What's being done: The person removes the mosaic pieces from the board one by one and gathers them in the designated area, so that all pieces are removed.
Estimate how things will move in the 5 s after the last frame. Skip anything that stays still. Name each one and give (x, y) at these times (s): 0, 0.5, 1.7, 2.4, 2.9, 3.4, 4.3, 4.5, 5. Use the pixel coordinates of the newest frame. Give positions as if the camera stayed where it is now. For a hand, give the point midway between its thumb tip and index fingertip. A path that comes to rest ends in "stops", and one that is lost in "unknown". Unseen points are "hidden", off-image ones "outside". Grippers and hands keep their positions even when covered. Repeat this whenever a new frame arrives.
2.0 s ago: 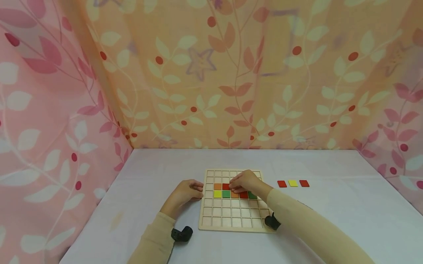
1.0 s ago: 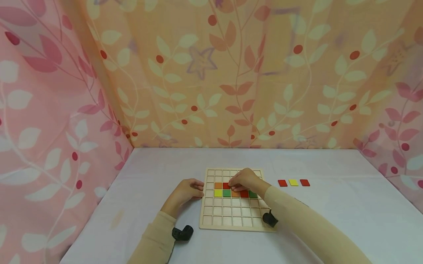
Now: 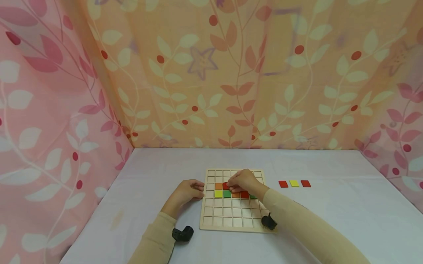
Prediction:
red square mosaic tile: (227, 186) (230, 185) (266, 178) (284, 174) (299, 175) (311, 176) (318, 182) stops
right hand: (226, 184) (231, 183) (267, 176) (287, 173) (301, 173) (315, 174) (322, 180) (321, 180) (325, 181)

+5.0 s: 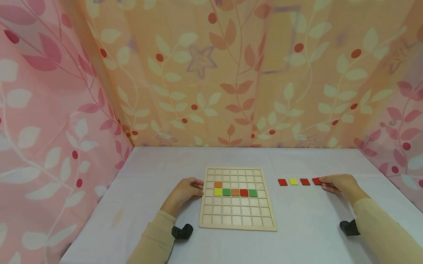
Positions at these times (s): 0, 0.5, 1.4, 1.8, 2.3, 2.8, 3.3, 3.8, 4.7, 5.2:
right hand: (324, 180) (326, 180) (318, 172) (290, 168) (264, 171) (248, 174) (234, 177) (225, 180) (220, 184) (220, 184)

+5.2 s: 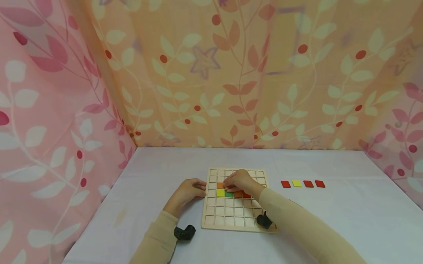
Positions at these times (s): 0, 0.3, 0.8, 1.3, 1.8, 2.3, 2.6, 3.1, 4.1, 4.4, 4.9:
orange square mosaic tile: (221, 186) (221, 185) (220, 185) (221, 185) (236, 180) (252, 177) (264, 176) (279, 175) (309, 176) (316, 176) (328, 178)
right hand: (222, 185) (222, 184) (221, 182) (221, 183) (237, 178) (254, 175) (266, 174) (282, 173) (311, 175) (318, 175) (330, 176)

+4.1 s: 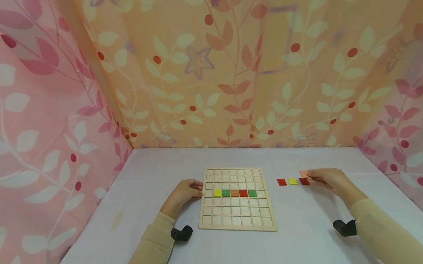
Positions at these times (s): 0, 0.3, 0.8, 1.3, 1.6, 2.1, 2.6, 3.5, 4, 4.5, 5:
orange square mosaic tile: (304, 174) (312, 174) (323, 175) (327, 178) stops
right hand: (306, 172) (313, 173) (325, 173) (333, 177) (334, 180) (337, 180) (338, 181) (336, 181) (319, 170) (289, 174) (268, 177)

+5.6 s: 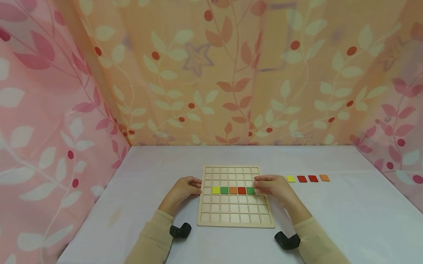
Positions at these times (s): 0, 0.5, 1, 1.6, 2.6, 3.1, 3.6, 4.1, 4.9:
green square mosaic tile: (251, 191) (251, 191) (251, 191) (250, 191) (250, 191) (250, 190) (250, 190) (253, 188) (270, 187)
right hand: (255, 181) (254, 185) (253, 188) (252, 190) (252, 189) (251, 188) (251, 187) (254, 186) (271, 184)

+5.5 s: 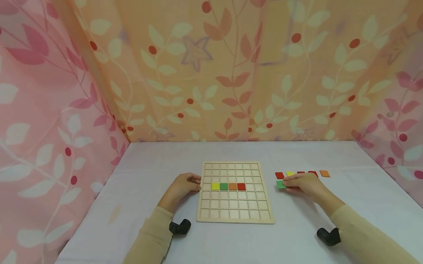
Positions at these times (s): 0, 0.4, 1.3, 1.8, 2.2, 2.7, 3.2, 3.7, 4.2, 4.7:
right hand: (283, 183) (286, 184) (286, 186) (287, 182) (272, 178) (257, 181) (248, 184) (246, 185) stops

